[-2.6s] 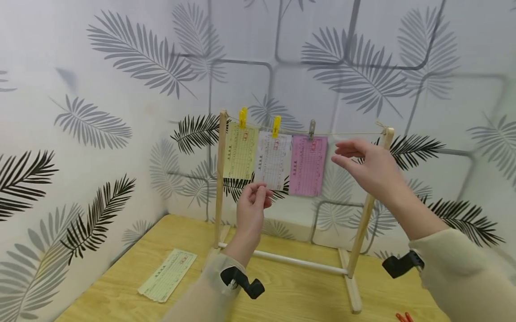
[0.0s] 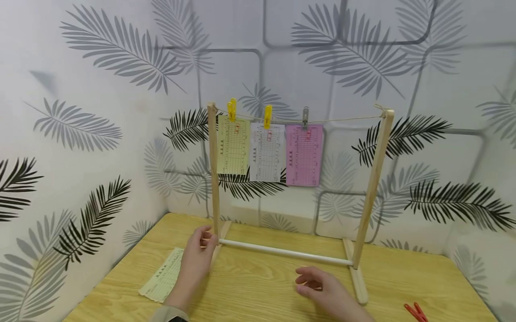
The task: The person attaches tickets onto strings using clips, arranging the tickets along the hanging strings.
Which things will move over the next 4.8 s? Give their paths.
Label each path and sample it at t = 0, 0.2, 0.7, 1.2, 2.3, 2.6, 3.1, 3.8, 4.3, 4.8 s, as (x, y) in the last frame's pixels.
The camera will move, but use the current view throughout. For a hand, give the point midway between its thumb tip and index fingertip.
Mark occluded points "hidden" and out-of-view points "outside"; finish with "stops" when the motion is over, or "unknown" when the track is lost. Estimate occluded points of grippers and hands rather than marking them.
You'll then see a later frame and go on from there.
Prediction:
pale yellow paper ticket: (165, 275) (165, 275) (165, 275) (165, 275) (165, 275) (174, 272) (174, 269) (175, 269) (174, 279) (175, 272)
left hand: (219, 226) (217, 227) (209, 231) (196, 235) (180, 247) (182, 251) (181, 255) (183, 251) (178, 250) (180, 246)

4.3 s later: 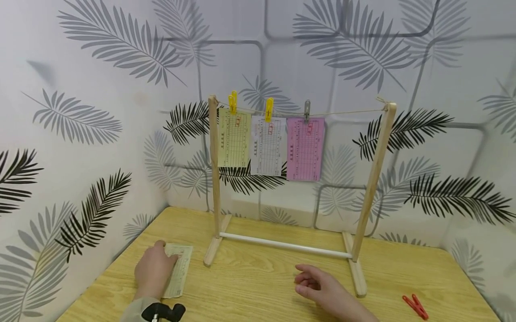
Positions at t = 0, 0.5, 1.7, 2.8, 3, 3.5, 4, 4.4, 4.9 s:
pale yellow paper ticket: (177, 270) (176, 264) (233, 261) (273, 257) (274, 260) (278, 265) (278, 266) stops
left hand: (179, 243) (181, 240) (234, 239) (267, 240) (269, 243) (272, 245) stops
right hand: (295, 267) (296, 263) (336, 260) (375, 256) (383, 257) (403, 266) (405, 278) (400, 282) (397, 286)

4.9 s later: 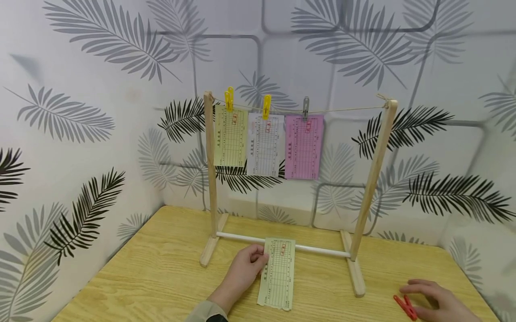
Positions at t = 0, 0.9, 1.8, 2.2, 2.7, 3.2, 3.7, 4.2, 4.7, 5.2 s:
pale yellow paper ticket: (277, 274) (278, 274) (278, 271) (280, 262) (291, 248) (303, 228) (319, 209) (329, 188) (334, 173) (341, 163)
red clothespin: (406, 308) (400, 310) (395, 298) (397, 279) (403, 251) (410, 208) (403, 157) (388, 111) (378, 95) (371, 93)
left hand: (270, 247) (270, 247) (270, 244) (271, 238) (279, 224) (291, 205) (305, 190) (313, 172) (319, 155) (325, 145)
right hand: (395, 285) (392, 288) (390, 284) (392, 266) (396, 238) (403, 200) (395, 155) (379, 111) (368, 96) (360, 92)

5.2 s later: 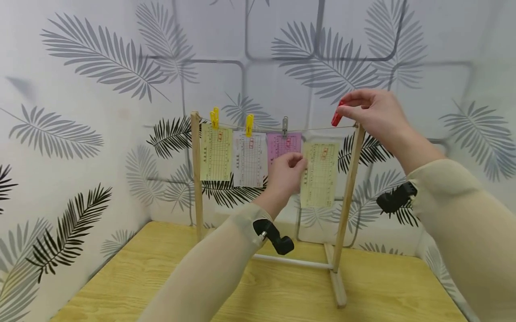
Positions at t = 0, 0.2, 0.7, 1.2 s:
red clothespin: (338, 114) (335, 114) (331, 118) (329, 125)
right hand: (332, 112) (329, 111) (325, 116) (323, 120)

